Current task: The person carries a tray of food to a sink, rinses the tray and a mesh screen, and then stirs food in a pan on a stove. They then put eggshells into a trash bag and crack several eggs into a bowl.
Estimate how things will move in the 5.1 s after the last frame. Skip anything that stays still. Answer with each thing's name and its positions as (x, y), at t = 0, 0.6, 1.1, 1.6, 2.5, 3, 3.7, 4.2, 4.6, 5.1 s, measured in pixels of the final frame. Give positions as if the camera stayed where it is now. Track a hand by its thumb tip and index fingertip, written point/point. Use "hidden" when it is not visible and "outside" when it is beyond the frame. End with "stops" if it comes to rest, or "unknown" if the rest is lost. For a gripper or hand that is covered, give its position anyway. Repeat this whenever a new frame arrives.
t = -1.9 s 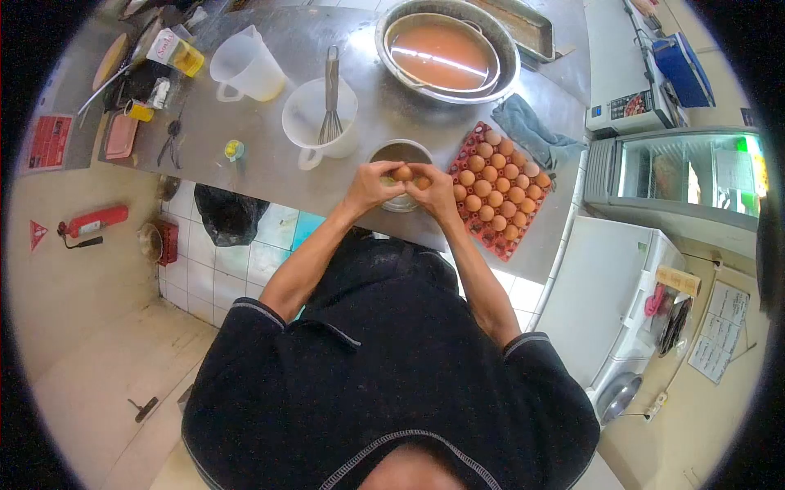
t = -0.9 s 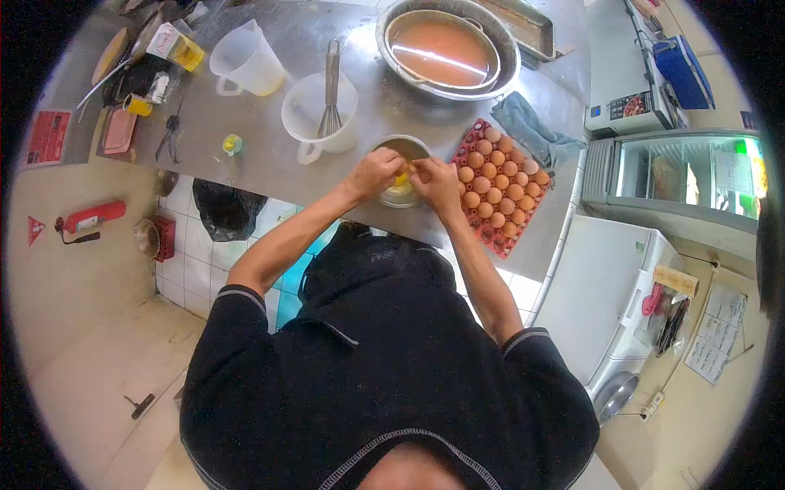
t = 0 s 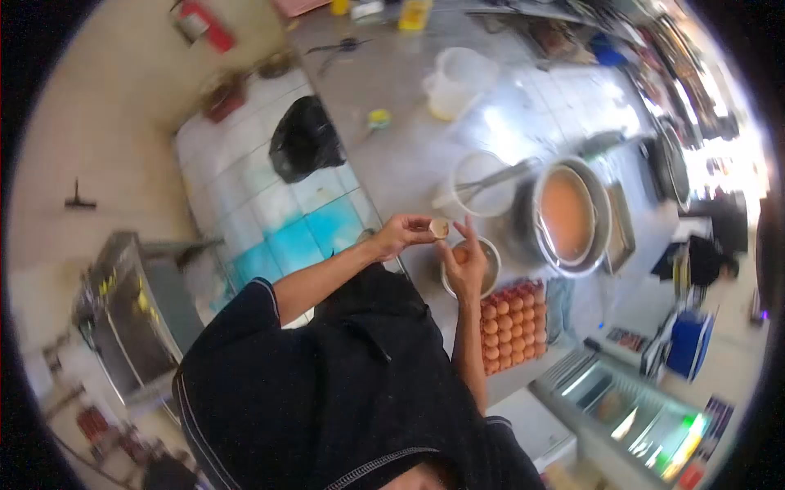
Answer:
brown egg: (439, 228) (294, 136) hidden hidden hidden hidden hidden hidden hidden hidden
brown egg: (461, 255) (443, 265) (473, 332) (499, 376) (504, 285) (491, 292) (489, 292) (494, 296) hidden hidden
brown egg: (517, 323) (517, 323) (517, 323) (513, 341) (501, 277) (497, 276) (504, 283) (502, 275) hidden hidden
left hand: (429, 233)/(437, 221) (303, 166)/(304, 170) (472, 309)/(483, 303) (486, 328)/(497, 321) (481, 262)/(483, 264) (483, 264)/(482, 263) (479, 279)/(490, 269) (476, 275)/(489, 258) (423, 235)/(426, 218) (361, 191)/(355, 177)
right hand: (444, 243)/(468, 218) (427, 255)/(437, 243) (468, 328)/(475, 322) (495, 370)/(501, 369) (492, 285)/(513, 284) (486, 280)/(488, 278) (484, 284)/(495, 277) (490, 284)/(496, 280) (435, 235)/(436, 236) (365, 190)/(373, 185)

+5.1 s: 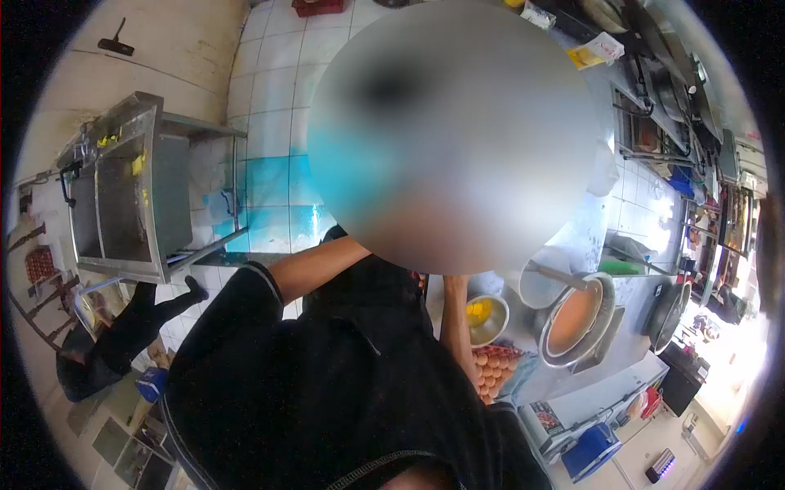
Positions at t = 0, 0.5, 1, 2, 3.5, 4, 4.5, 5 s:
brown egg: hidden hidden hidden (451, 402) (445, 426) (473, 413) (499, 376) hidden
brown egg: (475, 362) (475, 362) (475, 362) (475, 362) hidden hidden (490, 342) (486, 331)
left hand: (438, 222)/(441, 204) (388, 144)/(378, 125) (318, 288)/(311, 282) (473, 365)/(482, 357) (465, 393)/(455, 392) (480, 382)/(474, 385) (501, 347)/(498, 349) (499, 339)/(495, 337)
right hand: (443, 226)/(452, 222) (437, 254)/(441, 251) (428, 299)/(428, 291) (448, 396)/(449, 394) (451, 418)/(445, 428) (474, 407)/(474, 415) (498, 370)/(503, 384) (492, 362)/(488, 361)

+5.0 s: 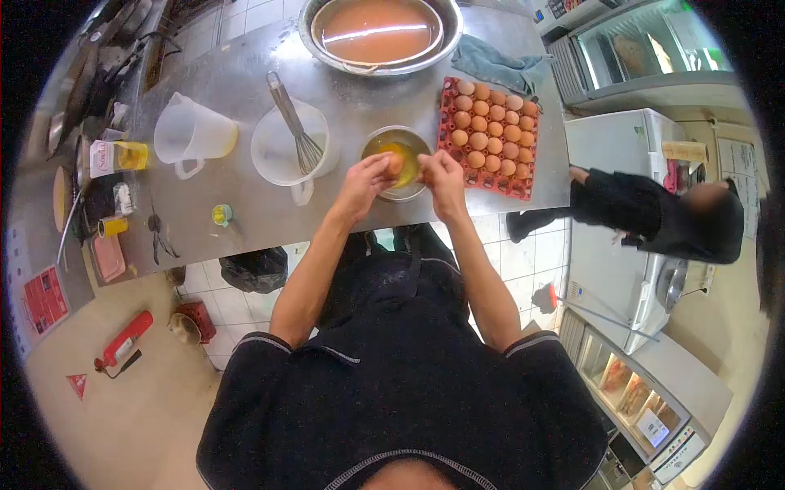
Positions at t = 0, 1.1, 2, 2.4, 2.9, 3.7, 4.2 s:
brown egg: hidden hidden (311, 256) (322, 247) (443, 207) (529, 186) (429, 154)
brown egg: (392, 163) (394, 161) (284, 256) (236, 276) hidden hidden hidden
brown egg: (476, 159) (476, 159) (476, 159) (476, 159) (476, 159) (477, 154) (389, 164)
left hand: (385, 159)/(393, 156) (390, 177)/(391, 158) (300, 260)/(285, 240) (246, 267)/(240, 272) (308, 252)/(295, 254) (487, 155)/(481, 149) (387, 170)/(391, 160)
right hand: (420, 161)/(423, 162) (410, 178)/(407, 160) (302, 260)/(282, 235) (313, 257)/(299, 235) (436, 205)/(430, 194) (522, 189)/(527, 175) (423, 171)/(427, 138)

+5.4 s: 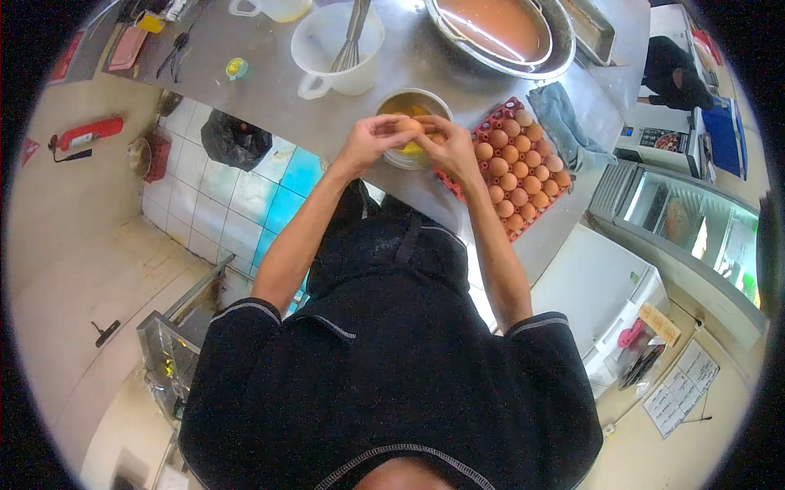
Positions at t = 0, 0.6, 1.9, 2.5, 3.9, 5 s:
right hand: (415, 134)/(419, 122) (416, 144)/(424, 126) (420, 133)/(427, 122) (456, 143)/(460, 141) (428, 135)/(432, 119) (449, 129)/(447, 117)

